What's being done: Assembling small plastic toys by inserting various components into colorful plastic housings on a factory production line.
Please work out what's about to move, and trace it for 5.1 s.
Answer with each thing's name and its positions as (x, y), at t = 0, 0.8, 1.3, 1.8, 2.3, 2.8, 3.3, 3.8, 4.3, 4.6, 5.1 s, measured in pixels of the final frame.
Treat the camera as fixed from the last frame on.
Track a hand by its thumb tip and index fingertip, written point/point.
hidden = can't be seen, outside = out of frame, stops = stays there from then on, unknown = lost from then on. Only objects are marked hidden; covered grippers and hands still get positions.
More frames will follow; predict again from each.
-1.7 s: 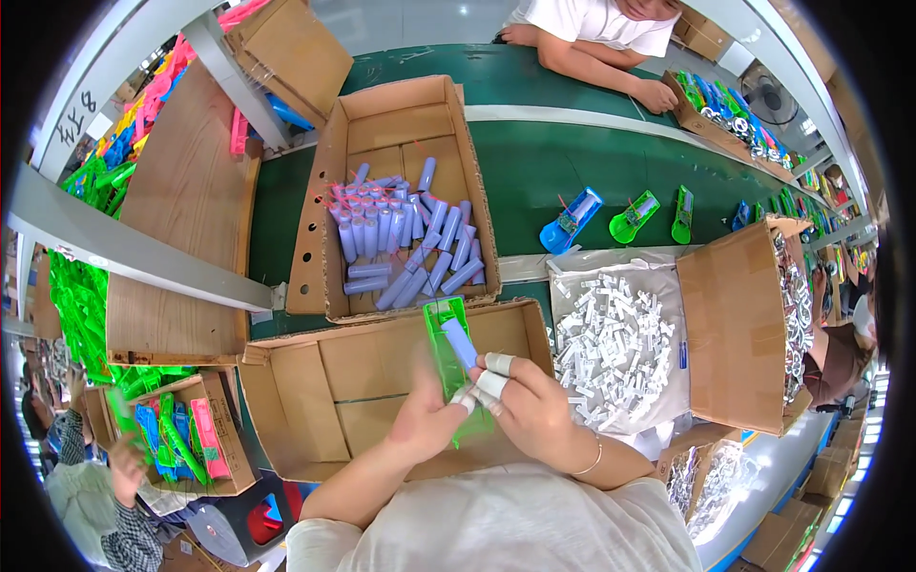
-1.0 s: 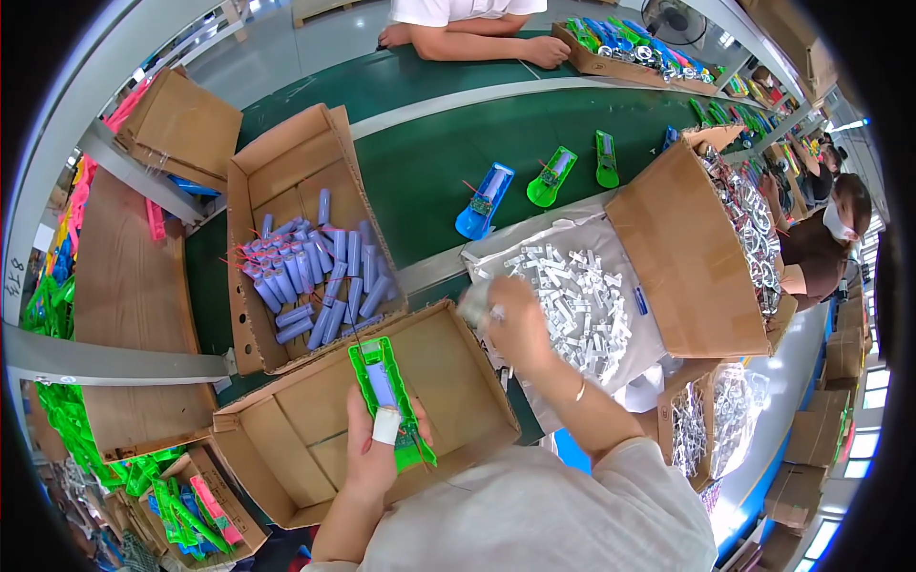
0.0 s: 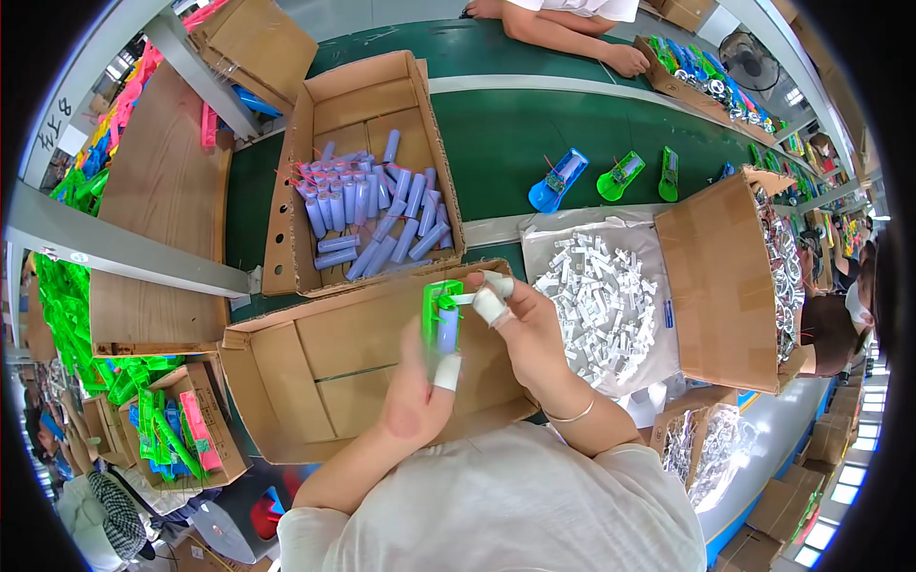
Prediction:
green plastic housing: (439, 329) (435, 316) (427, 325) (544, 164) (545, 172) stops
purple battery: (448, 329) (442, 316) (432, 320) (557, 138) (552, 161) stops
small white plastic clip: (462, 299) (450, 290) (436, 294) hidden hidden hidden hidden hidden hidden hidden hidden
empty shallow cardboard box: (372, 365) (372, 365) (372, 365) (372, 365) (372, 365) (386, 391) (210, 497) (185, 455) (181, 418) (185, 436) (185, 436)
cardboard box of colorful housings: (178, 429) (178, 429) (178, 429) (178, 429) (178, 434) (211, 459) (373, 389) (373, 369) stops
green plastic housing: hidden hidden hidden hidden hidden hidden hidden (403, 311) (384, 365) (386, 365) (417, 339)
left hand: (451, 363)/(433, 317) (448, 357)/(432, 310) (435, 360)/(426, 312) (329, 382)/(284, 335) (239, 452)/(234, 454) (342, 459)/(336, 440) (523, 430)/(534, 404) (206, 514)/(203, 515) (187, 460)/(182, 464) (176, 499)/(173, 499) (418, 362)/(417, 313)
right hand: (475, 308)/(472, 294) (470, 297)/(467, 281) (455, 295)/(461, 280) (575, 124)/(565, 128) (541, 258)/(549, 241) (669, 285)/(644, 234) (236, 471)/(244, 454) (219, 437)/(221, 426) (357, 371)/(325, 357) (408, 327)/(377, 320) (437, 305)/(403, 281)

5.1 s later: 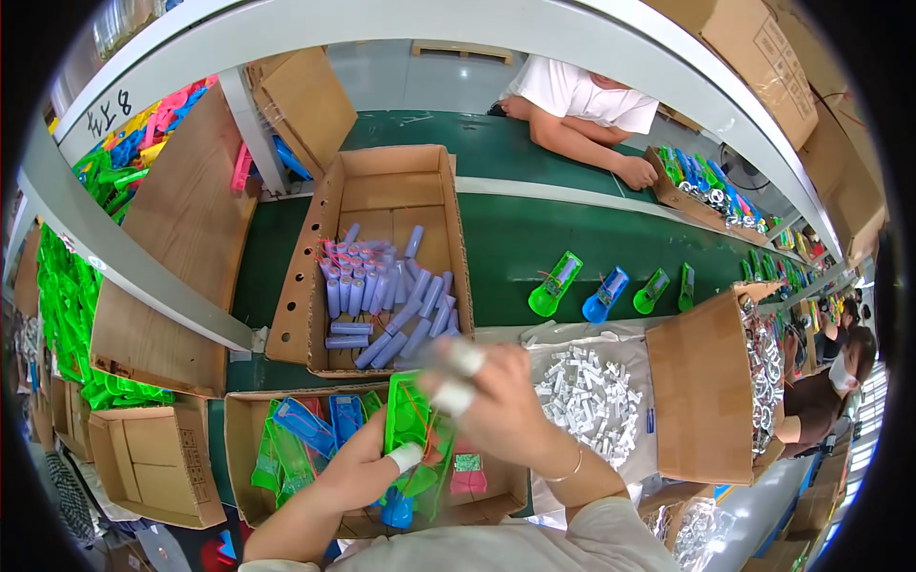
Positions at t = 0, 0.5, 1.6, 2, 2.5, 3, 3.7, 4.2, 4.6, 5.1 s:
green plastic housing: (409, 429) (386, 424) (394, 396) (389, 420) (388, 420) (414, 417) (416, 420) (403, 410) (396, 414) (407, 422)
purple battery: hidden hidden hidden hidden (370, 295) (416, 398) (435, 407) (416, 395) (404, 399) (413, 411)
left hand: (416, 454)/(420, 409) (402, 452)/(389, 396) (401, 446)/(392, 391) (388, 432)/(375, 391) (396, 447)/(380, 397) (424, 455)/(401, 393) (420, 444)/(406, 396) (404, 424)/(408, 396) (398, 430)/(400, 397) (410, 440)/(407, 397)
right hand: (444, 407)/(420, 384) (426, 403)/(423, 387) (409, 434)/(420, 427) (408, 452)/(411, 439) (376, 297)/(382, 280) (432, 438)/(439, 422) (445, 455)/(449, 444) (541, 366)/(550, 365) (558, 369)/(556, 366) (551, 364)/(558, 360)

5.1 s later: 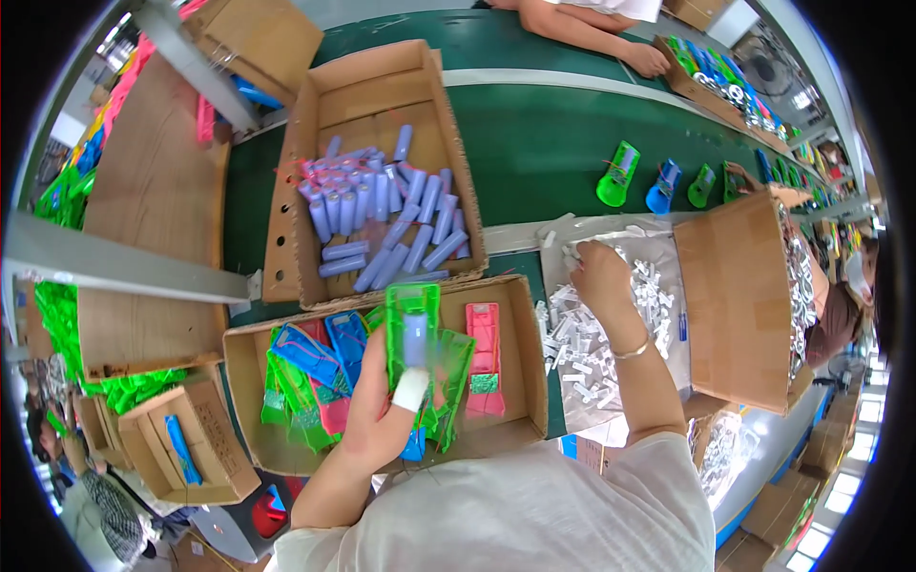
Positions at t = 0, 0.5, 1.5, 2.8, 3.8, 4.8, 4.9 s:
green plastic housing: (414, 350) (445, 350) (544, 170) (571, 172) stops
purple battery: (415, 340) (454, 349) (559, 155) (580, 159) stops
small white plastic clip: (568, 255) (463, 310) hidden hidden hidden hidden hidden
blue plastic housing: (348, 347) (348, 347) (354, 346) (420, 323) (394, 335) (413, 335) (407, 333)
purple battery: hidden hidden hidden hidden (366, 204) (371, 193) (384, 190)
left hand: (421, 371)/(412, 320) (451, 384)/(439, 316) (390, 380)/(372, 362) (438, 374)/(422, 309) (415, 360)/(390, 308) (430, 380)/(406, 307) (429, 381)/(402, 306)
right hand: (573, 265)/(580, 260) (481, 328)/(484, 315) (578, 139)/(573, 132) (440, 330)/(446, 316) (377, 208)/(369, 189) (380, 193)/(373, 160) (400, 209)/(397, 175)

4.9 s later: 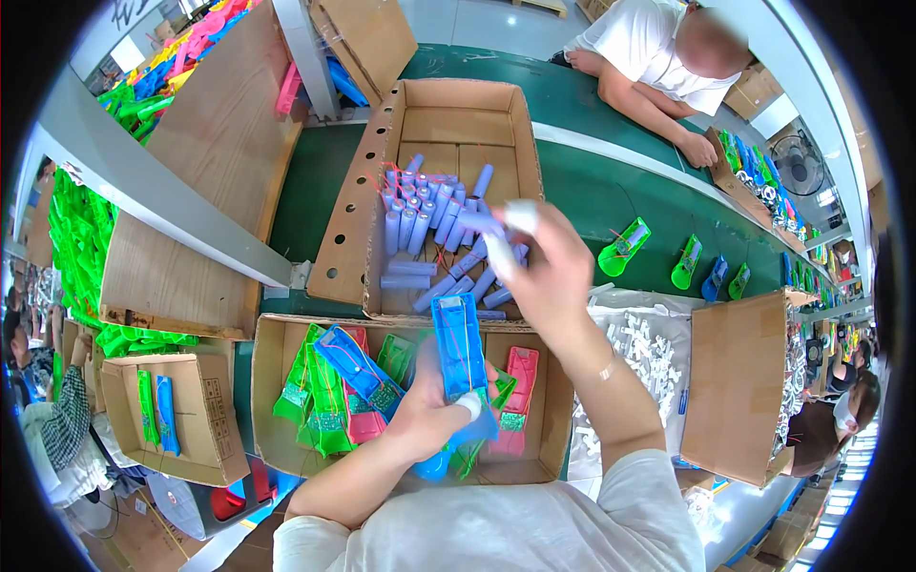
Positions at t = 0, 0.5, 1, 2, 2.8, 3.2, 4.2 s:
blue plastic housing: (461, 360) (467, 364) (464, 371) (476, 376) (496, 378) (503, 375) (595, 228)
purple battery: (482, 225) (480, 355) (473, 358) (483, 367) (504, 379) (512, 374) (612, 218)
small white plastic clip: hidden hidden hidden (589, 327) (535, 338) (522, 351) hidden
left hand: (472, 409)/(461, 334) (473, 425)/(461, 342) (465, 384)/(464, 350) (479, 396)/(477, 354) (499, 407)/(497, 361) (505, 406)/(497, 357) (373, 359)/(342, 333)
right hand: (490, 245)/(500, 215) (486, 416)/(484, 397) (525, 380)/(533, 368) (588, 333)/(592, 323) (547, 352)/(555, 335) (534, 361)/(545, 346) (634, 209)/(632, 205)

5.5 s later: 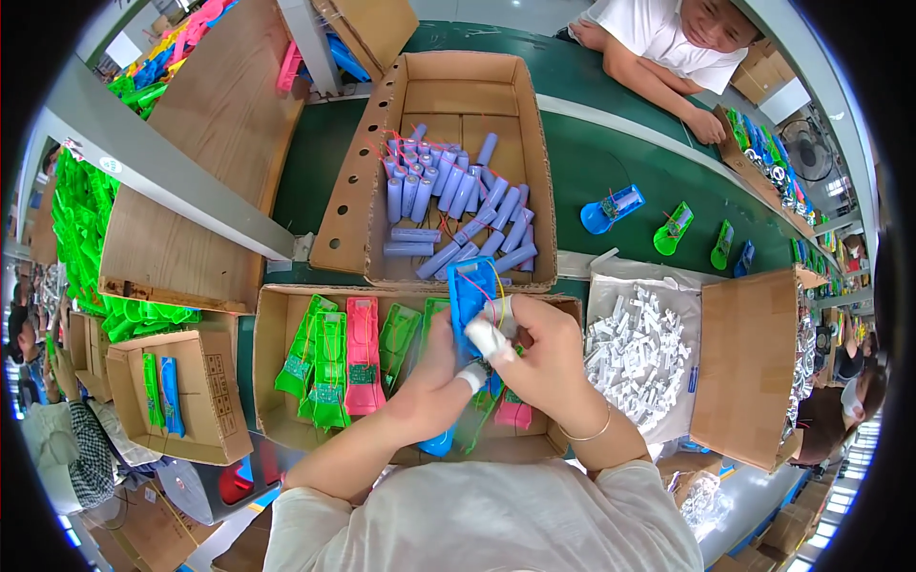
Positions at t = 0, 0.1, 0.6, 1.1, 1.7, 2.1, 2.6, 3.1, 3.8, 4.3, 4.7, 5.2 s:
blue plastic housing: (474, 315) (463, 316) (426, 318) (444, 334) (460, 333) (461, 339) (502, 351) (454, 329) (491, 350) (504, 349) (502, 371) (591, 215)
purple battery: hidden hidden hidden (425, 201) (466, 316) (473, 328) (507, 343) (458, 322) (494, 347) (508, 353) (508, 369) (607, 204)
small white plastic clip: hidden hidden hidden hidden hidden hidden hidden hidden (590, 306) (519, 322) hidden hidden
left hand: (478, 372)/(476, 314) (472, 372)/(468, 313) (436, 344)/(410, 302) (456, 367)/(433, 303) (470, 382)/(443, 306) (459, 363)/(452, 318) (498, 371)/(501, 336) (453, 353)/(454, 314) (483, 386)/(480, 326) (500, 388)/(492, 325) (493, 405)/(495, 345) (498, 388)/(504, 328)
right hand: (487, 336)/(492, 324) (481, 345)/(491, 332) (463, 370)/(470, 353) (427, 220)/(423, 197) (486, 379)/(478, 359) (480, 391)/(484, 373) (499, 401)/(540, 327) (608, 304)/(622, 298) (593, 319)/(595, 304) (529, 339)/(533, 325) (528, 332)/(534, 306) (625, 188)/(623, 191)

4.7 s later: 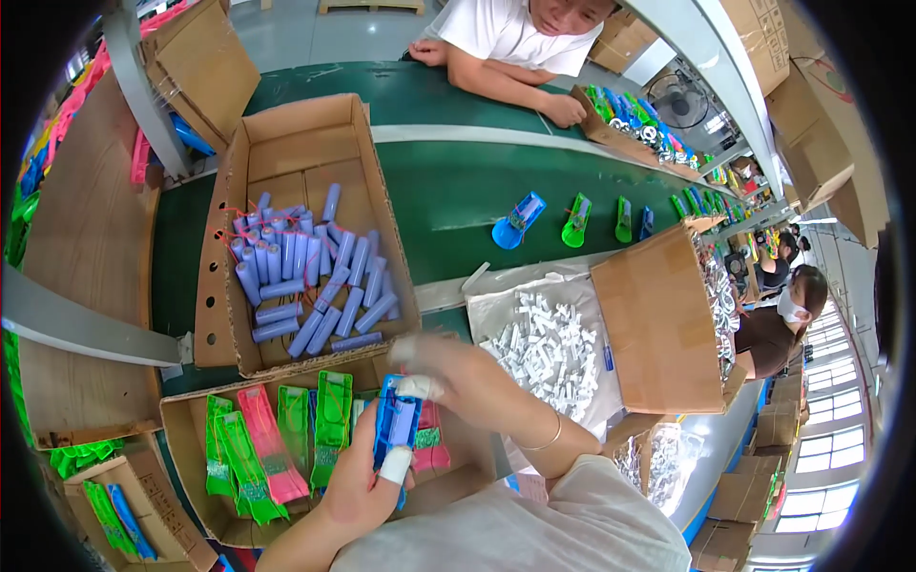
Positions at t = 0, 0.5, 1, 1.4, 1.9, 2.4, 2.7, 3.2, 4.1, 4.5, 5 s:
blue plastic housing: (396, 426) (455, 231) (467, 264) stops
purple battery: (401, 423) (468, 216) (478, 250) stops
left hand: (404, 457)/(385, 399) (401, 441)/(385, 383) (408, 444)/(400, 425) (400, 460)/(397, 439) (392, 446)/(392, 423) (399, 445)/(400, 425) (401, 450)/(401, 433) (412, 452)/(405, 444) (418, 446)/(402, 440) (431, 459)/(411, 466) (408, 458)/(404, 440)
right hand: (413, 377)/(411, 349) (485, 194)/(484, 197) (393, 406)/(408, 368) (407, 433)/(390, 431) (406, 402)/(465, 372) (402, 400)/(497, 347) (396, 408)/(517, 344) (396, 417)/(461, 339) (414, 395)/(349, 386) (407, 414)/(367, 363) (396, 422)/(444, 331)

